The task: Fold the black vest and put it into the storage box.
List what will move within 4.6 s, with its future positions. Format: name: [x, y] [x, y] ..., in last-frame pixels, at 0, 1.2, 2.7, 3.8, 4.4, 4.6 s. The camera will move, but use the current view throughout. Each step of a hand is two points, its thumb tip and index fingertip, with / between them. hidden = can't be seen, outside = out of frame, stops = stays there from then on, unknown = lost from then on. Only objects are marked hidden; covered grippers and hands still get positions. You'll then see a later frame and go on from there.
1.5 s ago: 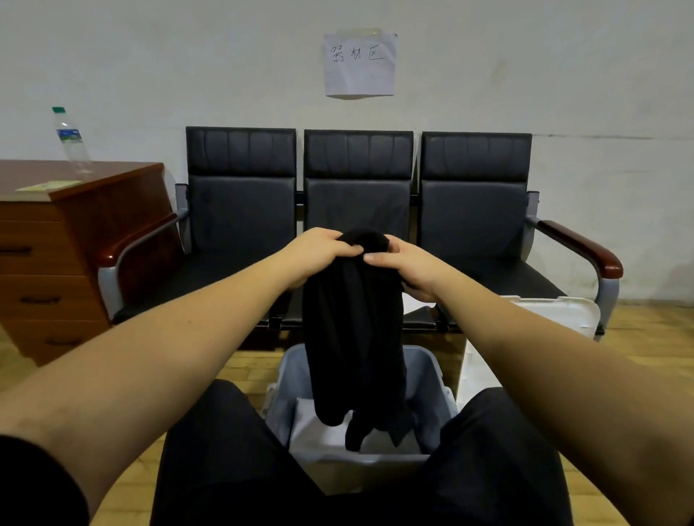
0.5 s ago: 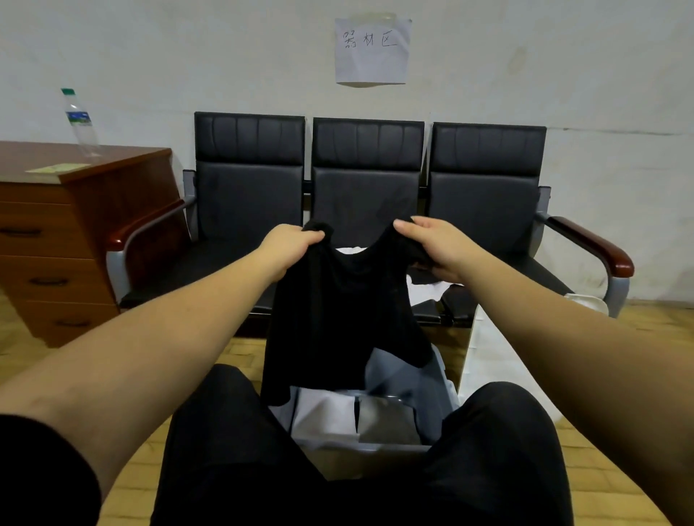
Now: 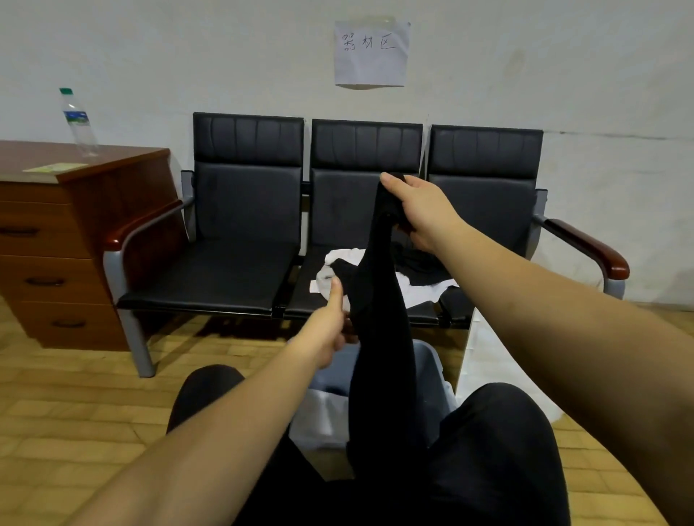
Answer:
black vest: [382, 336] [379, 322] [352, 302] [361, 301] [366, 324] [361, 312]
left hand: [337, 276]/[362, 315] [316, 271]/[320, 274] [288, 150]/[286, 145] [314, 127]/[323, 129] [380, 165]/[391, 163] [362, 150]/[372, 151]
right hand: [380, 179]/[376, 187] [418, 184]/[411, 195] [439, 172]/[437, 179] [424, 137]/[411, 148] [376, 143]/[378, 155] [385, 176]/[383, 184]

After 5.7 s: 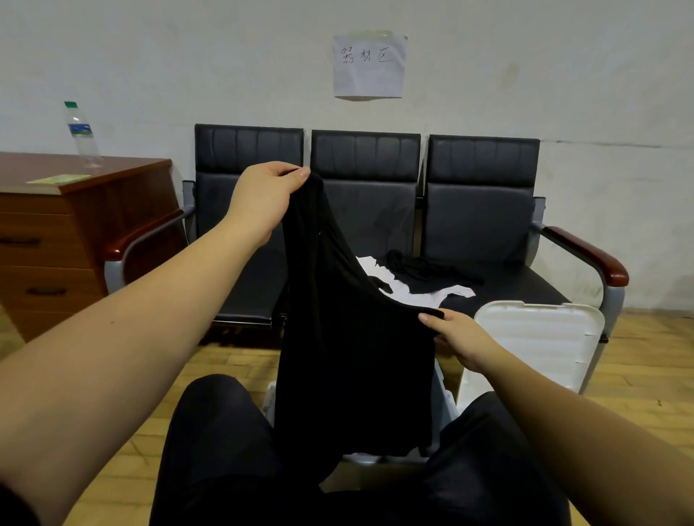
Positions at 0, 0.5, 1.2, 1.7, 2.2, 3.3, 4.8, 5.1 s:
black vest: [352, 352] [359, 351] [369, 361] [384, 360] [379, 358] [366, 322] [361, 315] [365, 298]
left hand: [306, 166]/[312, 170] [344, 172]/[347, 175] [354, 309]/[362, 334] [360, 344]/[382, 346] [362, 343]/[375, 338] [250, 205]/[256, 209] [236, 229]/[243, 226] [239, 208]/[238, 212]
right hand: [420, 316]/[412, 318] [370, 313]/[356, 298] [402, 265]/[384, 267] [401, 255]/[382, 256] [407, 259]/[389, 259] [514, 264]/[500, 262] [506, 273]/[498, 271] [516, 251]/[512, 257]

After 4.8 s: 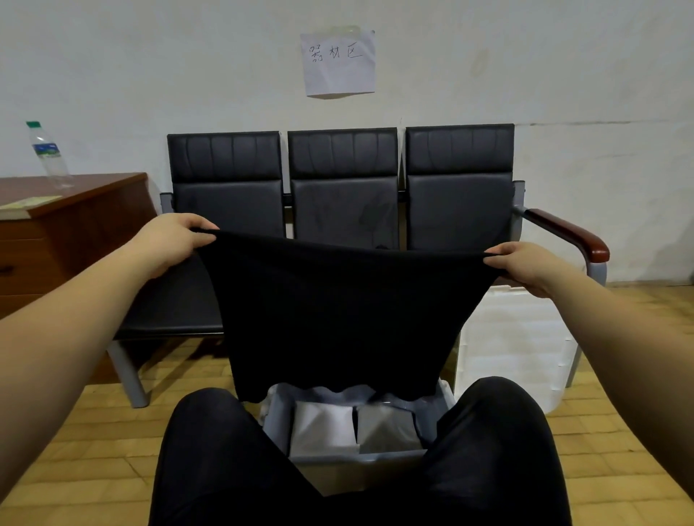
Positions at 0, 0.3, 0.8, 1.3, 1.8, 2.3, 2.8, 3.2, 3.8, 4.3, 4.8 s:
black vest: [347, 314] [349, 297] [341, 296] [339, 318] [364, 337] [358, 332] [363, 346] [372, 307] [352, 309] [327, 281] [337, 273]
left hand: [211, 240]/[218, 236] [212, 218]/[210, 222] [192, 202]/[199, 197] [189, 153]/[209, 152] [352, 169]/[354, 168] [366, 163]/[370, 140] [354, 205]/[359, 208] [344, 314]/[347, 296] [269, 242]/[274, 237] [271, 188]/[275, 185] [272, 186]/[273, 185]
right hand: [487, 260]/[479, 259] [495, 237]/[491, 244] [490, 220]/[481, 215] [522, 169]/[515, 165] [360, 189]/[358, 183] [347, 180]/[343, 169] [348, 227]/[354, 210] [365, 213]/[372, 203] [410, 223]/[418, 214] [409, 206]/[411, 206] [409, 194]/[405, 192]

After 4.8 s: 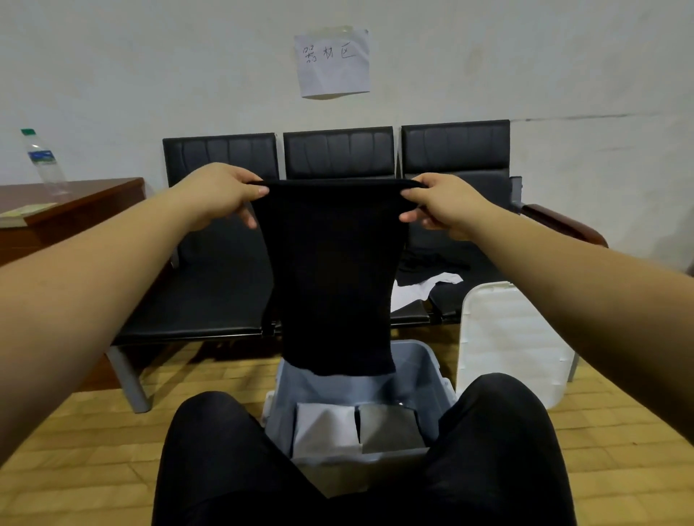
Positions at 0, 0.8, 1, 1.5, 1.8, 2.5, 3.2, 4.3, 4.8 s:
black vest: [334, 273] [346, 267] [348, 259] [345, 256] [345, 271] [345, 290] [348, 298] [344, 391] [334, 406]
left hand: [266, 187]/[268, 186] [298, 214]/[298, 211] [305, 215]/[304, 215] [317, 219]/[316, 218] [317, 250]/[321, 246] [316, 308]/[320, 310] [325, 306]/[323, 310] [311, 392]/[306, 401] unknown
right hand: [404, 192]/[400, 191] [401, 210]/[395, 211] [395, 209]/[391, 209] [381, 218]/[379, 218] [381, 252]/[378, 252] [376, 305]/[374, 304] [370, 309]/[371, 311] [372, 391]/[374, 399] unknown

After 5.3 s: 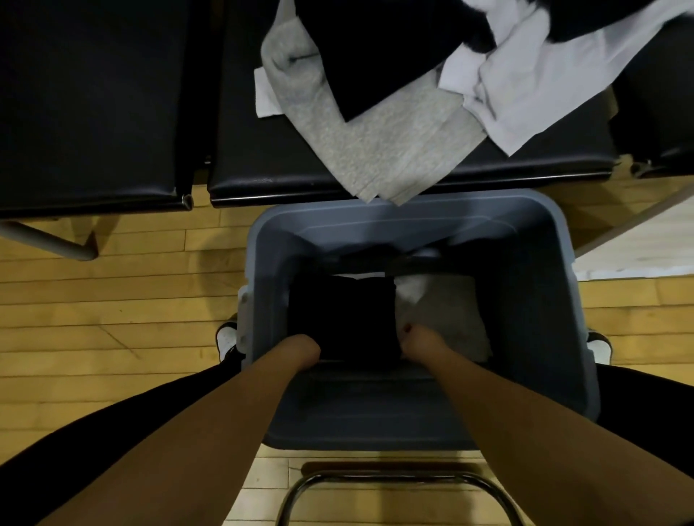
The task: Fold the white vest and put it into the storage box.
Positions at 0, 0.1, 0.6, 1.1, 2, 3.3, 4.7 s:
white vest: [542, 78] [542, 78] [542, 78] [542, 78] [555, 64] hidden hidden
left hand: [306, 351]/[305, 343] [315, 343]/[313, 340] [348, 248]/[359, 247] [464, 151]/[467, 140] [502, 121]/[500, 129] unknown
right hand: [404, 339]/[406, 335] [404, 335]/[404, 338] [433, 254]/[421, 250] [547, 138]/[544, 111] [528, 142]/[537, 96] unknown

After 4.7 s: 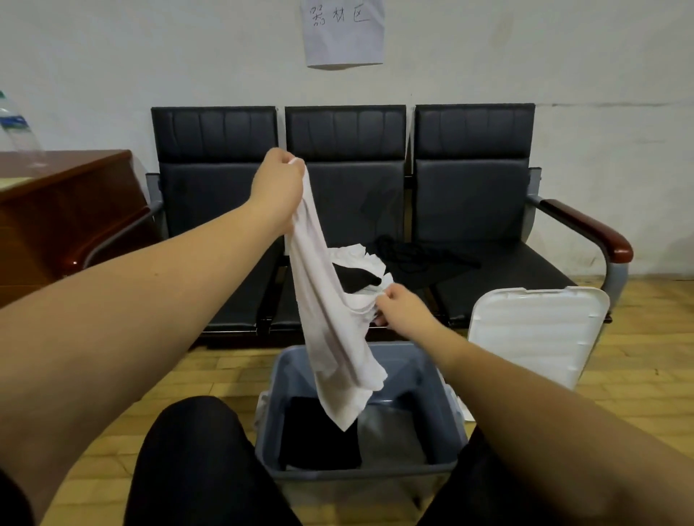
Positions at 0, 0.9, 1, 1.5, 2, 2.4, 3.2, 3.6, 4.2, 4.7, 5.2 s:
white vest: [336, 309] [350, 360] [351, 355] [393, 332] [350, 359] [354, 361] [355, 371] [349, 363] [349, 368] [354, 383] [340, 367]
left hand: [294, 161]/[299, 161] [347, 244]/[345, 266] [365, 282]/[356, 297] [306, 265]/[328, 270] [283, 212]/[298, 210] [295, 199]/[299, 191] [279, 225]/[284, 215] [264, 201]/[275, 201] [289, 184]/[297, 184] [331, 215]/[346, 218] [306, 202]/[315, 199]
right hand: [380, 299]/[381, 308] [383, 131]/[365, 132] [382, 136]/[365, 138] [433, 147]/[432, 152] [451, 195]/[443, 202] [436, 236]/[429, 243] [412, 236]/[403, 224] [419, 214]/[421, 221] [386, 191]/[386, 204] [357, 207]/[349, 213] [358, 371]/[367, 366]

